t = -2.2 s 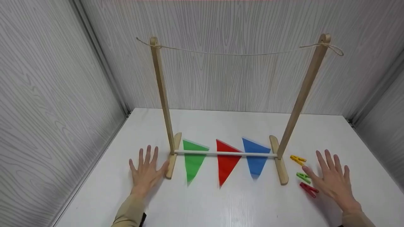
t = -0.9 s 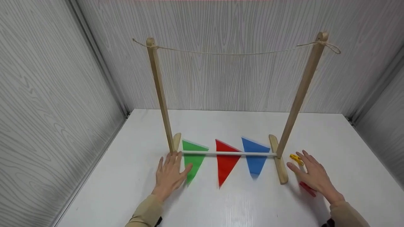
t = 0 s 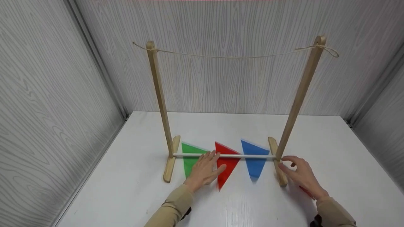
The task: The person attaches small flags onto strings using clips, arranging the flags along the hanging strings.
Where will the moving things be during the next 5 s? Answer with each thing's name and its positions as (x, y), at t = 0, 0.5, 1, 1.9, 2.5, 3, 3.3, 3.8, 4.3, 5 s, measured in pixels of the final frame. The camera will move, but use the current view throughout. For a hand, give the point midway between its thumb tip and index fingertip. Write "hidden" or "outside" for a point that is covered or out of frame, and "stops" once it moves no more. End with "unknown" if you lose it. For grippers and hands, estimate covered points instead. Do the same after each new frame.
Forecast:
blue triangular flag: (254, 160) (254, 160) (254, 160) (256, 164) (255, 169) (255, 172) (255, 173) (255, 174) (259, 175) (270, 171)
left hand: (219, 157) (237, 161) (246, 166) (252, 179) (249, 183) (248, 186) (247, 187) (249, 183) (248, 176) (247, 163)
right hand: (277, 158) (271, 159) (267, 160) (266, 162) (265, 162) (265, 162) (265, 163) (266, 164) (268, 163) (269, 152)

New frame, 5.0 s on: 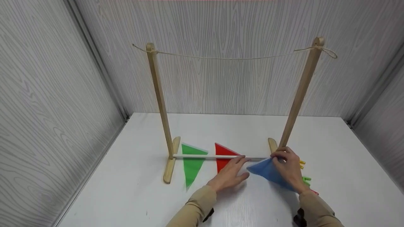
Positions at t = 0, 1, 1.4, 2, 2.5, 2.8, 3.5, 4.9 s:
blue triangular flag: (270, 172) (264, 174) (259, 174) (254, 169) (254, 171) (255, 172) (255, 172) (257, 152)
yellow clip: (302, 164) (302, 164) (302, 164) (302, 164) (296, 163) (298, 162) (298, 163) (307, 124)
left hand: (247, 164) (241, 161) (238, 160) (234, 156) (235, 158) (235, 157) (236, 157) (236, 138)
right hand: (269, 153) (262, 154) (264, 154) (291, 149) (297, 156) (296, 158) (297, 161) (310, 118)

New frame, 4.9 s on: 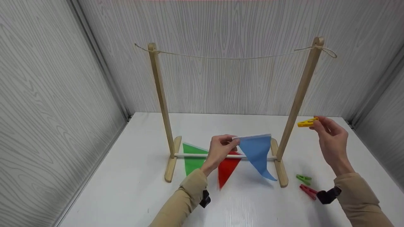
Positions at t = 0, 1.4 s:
blue triangular flag: (258, 151) (267, 113)
yellow clip: (307, 123) (305, 64)
left hand: (237, 137) (247, 94)
right hand: (311, 118) (305, 57)

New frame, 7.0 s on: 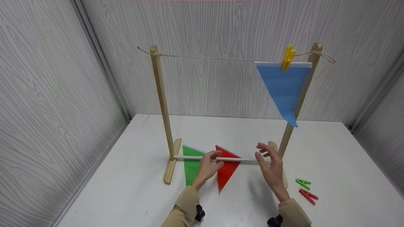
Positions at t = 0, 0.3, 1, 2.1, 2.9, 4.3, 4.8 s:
red triangular flag: (226, 166) (226, 166) (226, 166) (228, 177) stops
left hand: (221, 155) (219, 160) (221, 167) (217, 167) (219, 171) stops
right hand: (254, 145) (246, 155) (241, 161) (238, 167) stops

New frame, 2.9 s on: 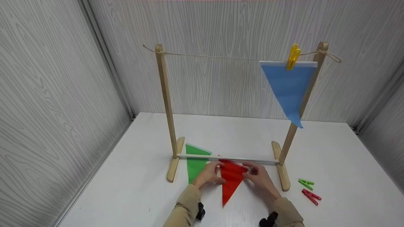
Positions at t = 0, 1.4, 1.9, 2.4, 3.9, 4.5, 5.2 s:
red triangular flag: (231, 177) (232, 178) (233, 177) (233, 178) (240, 181) (240, 177) (239, 175)
left hand: (222, 170) (223, 168) (223, 169) (224, 168) (222, 163) stops
right hand: (240, 166) (241, 166) (241, 167) (241, 165) (243, 160) (263, 159) (302, 167)

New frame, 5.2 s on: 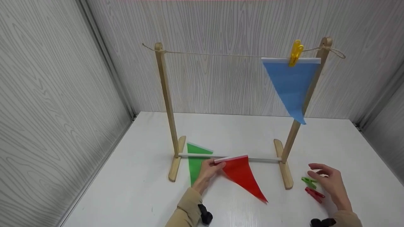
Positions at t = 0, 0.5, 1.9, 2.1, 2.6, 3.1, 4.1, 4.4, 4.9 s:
red triangular flag: (241, 174) (241, 174) (241, 174) (241, 174) (241, 175) (242, 174) (241, 173) (239, 171) (235, 162)
green clip: (309, 182) (309, 182) (310, 180) (310, 179) (309, 170) (308, 166) (302, 154) (300, 152) (298, 147)
left hand: (222, 159) (222, 160) (222, 160) (222, 160) (222, 160) (223, 160) (222, 157) (221, 156) (221, 147)
right hand: (305, 165) (306, 172) (307, 177) (308, 175) (307, 168) (309, 161) (306, 150) (303, 146) (301, 140)

